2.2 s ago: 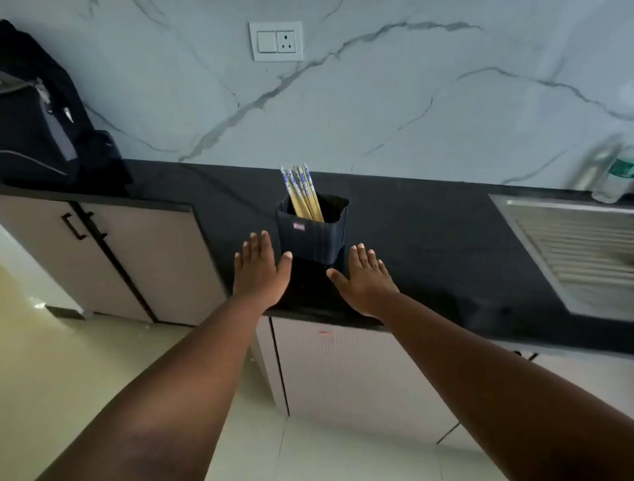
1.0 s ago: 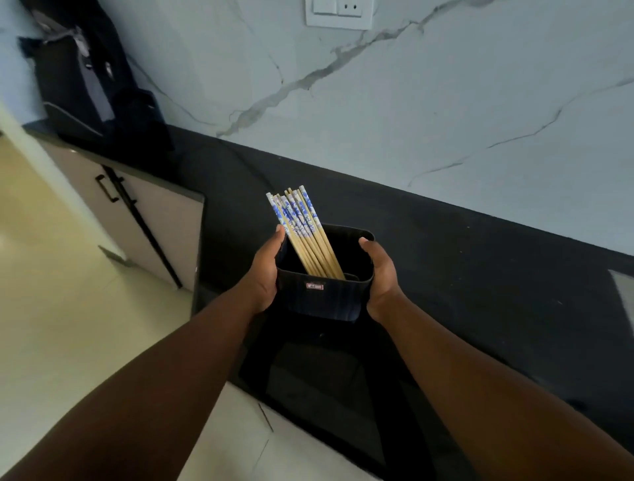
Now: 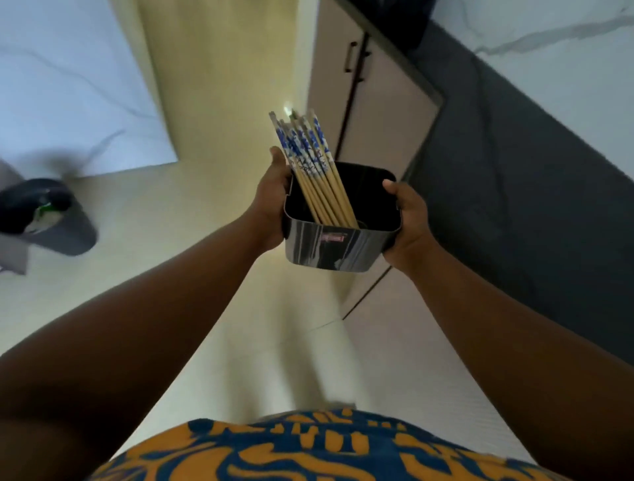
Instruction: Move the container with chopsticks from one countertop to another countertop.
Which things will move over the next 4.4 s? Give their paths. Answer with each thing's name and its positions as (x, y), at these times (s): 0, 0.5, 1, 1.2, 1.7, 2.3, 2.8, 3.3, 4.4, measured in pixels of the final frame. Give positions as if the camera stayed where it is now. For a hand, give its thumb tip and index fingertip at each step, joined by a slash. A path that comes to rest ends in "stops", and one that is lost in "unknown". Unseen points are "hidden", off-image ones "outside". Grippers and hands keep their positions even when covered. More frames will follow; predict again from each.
dark ribbed plastic container: (341, 220) (85, 334) outside outside outside hidden hidden hidden hidden
left hand: (277, 148)/(325, 170) outside/(50, 306) outside outside unknown
right hand: (382, 186)/(358, 190) (118, 287)/(100, 295) outside outside outside unknown

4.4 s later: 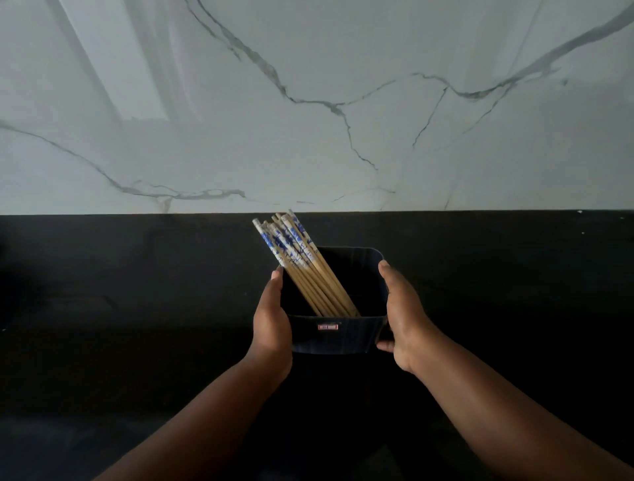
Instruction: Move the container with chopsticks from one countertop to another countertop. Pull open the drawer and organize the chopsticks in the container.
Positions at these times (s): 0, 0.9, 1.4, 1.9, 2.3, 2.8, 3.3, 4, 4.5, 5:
dark ribbed plastic container: (335, 303) (334, 426) (327, 465) stops
left hand: (279, 271)/(308, 271) (243, 384)/(291, 373) outside outside outside outside outside outside outside/(218, 346) (285, 403)/(225, 309)
right hand: (380, 262)/(372, 272) (400, 373)/(375, 370) outside outside outside outside outside outside (306, 437)/(331, 344) (324, 405)/(320, 405)

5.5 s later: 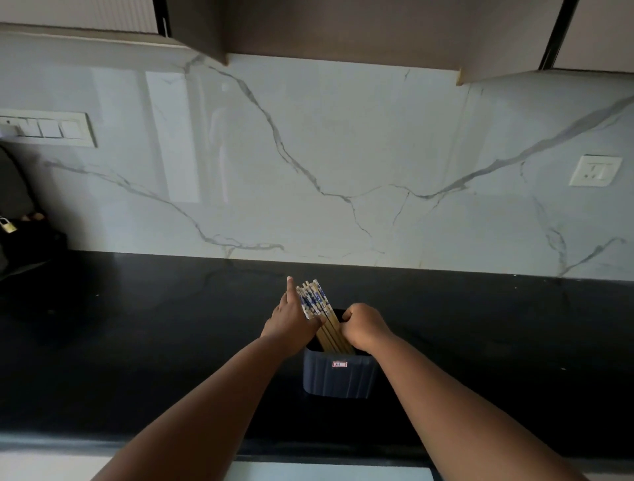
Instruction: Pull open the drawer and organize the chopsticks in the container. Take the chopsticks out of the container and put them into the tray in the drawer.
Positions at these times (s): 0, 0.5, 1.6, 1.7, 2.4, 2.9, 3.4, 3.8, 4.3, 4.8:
pair of blue-patterned wooden chopsticks: hidden hidden (345, 277) (340, 278) (345, 292) (348, 299) (353, 288) (330, 368) outside outside
left hand: (325, 319)/(287, 276) (321, 320)/(283, 280) (342, 250)/(345, 253) (340, 247)/(344, 255) (347, 253)/(350, 254) (354, 252)/(357, 253) (348, 251)/(350, 248) (313, 319)/(322, 329) (271, 439)/(258, 457) (286, 453)/(273, 402)
right hand: (344, 323)/(341, 325) (336, 324)/(333, 322) (337, 269)/(336, 269) (334, 265)/(332, 268) (360, 294)/(342, 292) (354, 301)/(338, 295) (348, 297)/(352, 296) (329, 387)/(331, 380) outside outside

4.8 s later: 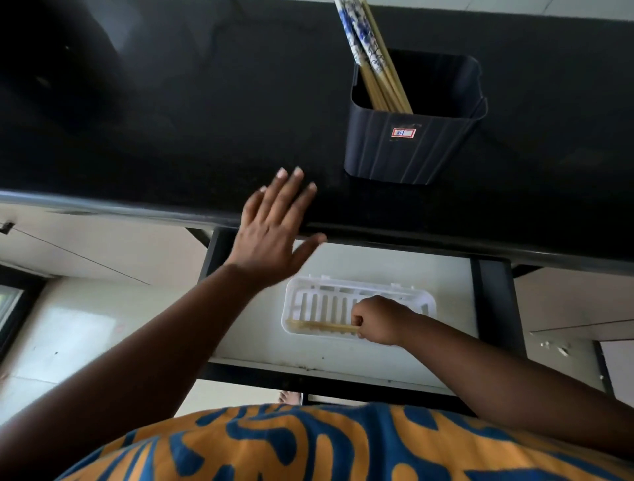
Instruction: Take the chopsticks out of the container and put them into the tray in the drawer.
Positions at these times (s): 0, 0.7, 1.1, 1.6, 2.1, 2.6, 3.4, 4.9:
pair of blue-patterned wooden chopsticks: hidden hidden hidden (387, 71) (391, 70) (419, 40) outside (356, 309)
left hand: (321, 233)/(305, 182) (327, 203)/(297, 157) (328, 205)/(300, 155) (328, 205)/(298, 152) (328, 204)/(298, 152) (327, 206)/(297, 152) (327, 209)/(303, 157) (320, 206)/(300, 145)
right hand: (366, 330)/(358, 332) (341, 290)/(342, 284) (407, 50)/(407, 45) (383, 83)/(389, 77) (386, 83)/(390, 83) (408, 40)/(410, 36) outside (348, 316)/(346, 314)

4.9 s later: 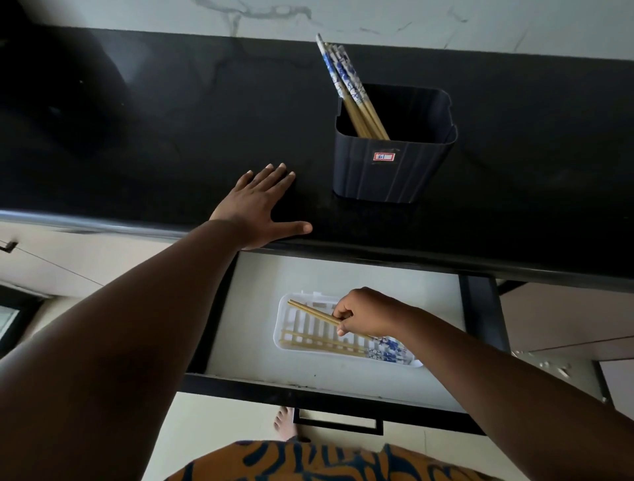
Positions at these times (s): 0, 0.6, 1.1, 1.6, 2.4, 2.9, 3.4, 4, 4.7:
pair of blue-patterned wooden chopsticks: (347, 325) (340, 332) (338, 342) (340, 330) (336, 311) stops
pair of blue-patterned wooden chopsticks: hidden hidden hidden hidden hidden (364, 94) (412, 17) outside outside
left hand: (310, 224)/(292, 168) (309, 225)/(293, 169) (309, 225)/(293, 169) (309, 224)/(293, 169) (308, 223)/(293, 163) (308, 222)/(292, 162) (309, 190)/(294, 139) (490, 2)/(510, 17) outside
right hand: (338, 332)/(337, 330) (342, 333)/(333, 331) (347, 337)/(334, 339) (357, 324)/(345, 324) (369, 108)/(381, 105) (378, 121)/(385, 121) (406, 36)/(425, 50) outside outside

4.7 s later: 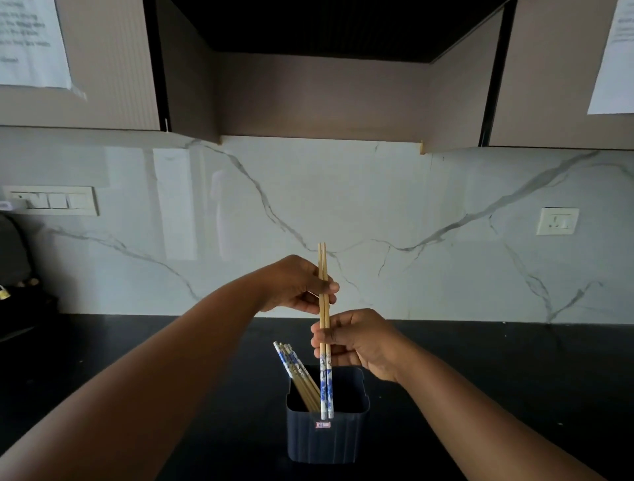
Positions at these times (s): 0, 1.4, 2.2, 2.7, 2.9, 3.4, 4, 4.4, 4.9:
pair of blue-patterned wooden chopsticks: (325, 330) outside outside outside outside hidden hidden hidden hidden
pair of blue-patterned wooden chopsticks: hidden hidden hidden hidden hidden (311, 383) (315, 377) (343, 320) (327, 333)
left hand: (337, 288)/(334, 290) (260, 464)/(249, 425) (261, 461)/(249, 422) (259, 462)/(249, 421) (260, 462)/(249, 421) (260, 460)/(246, 419) (260, 460)/(246, 418) (267, 433)/(254, 391) (314, 353)/(333, 349)
right hand: (313, 337)/(313, 333) outside outside outside/(263, 479) (306, 379)/(300, 382) (314, 396)/(321, 392) (321, 389)/(329, 388) (338, 317)/(336, 316) (326, 316)/(324, 322)

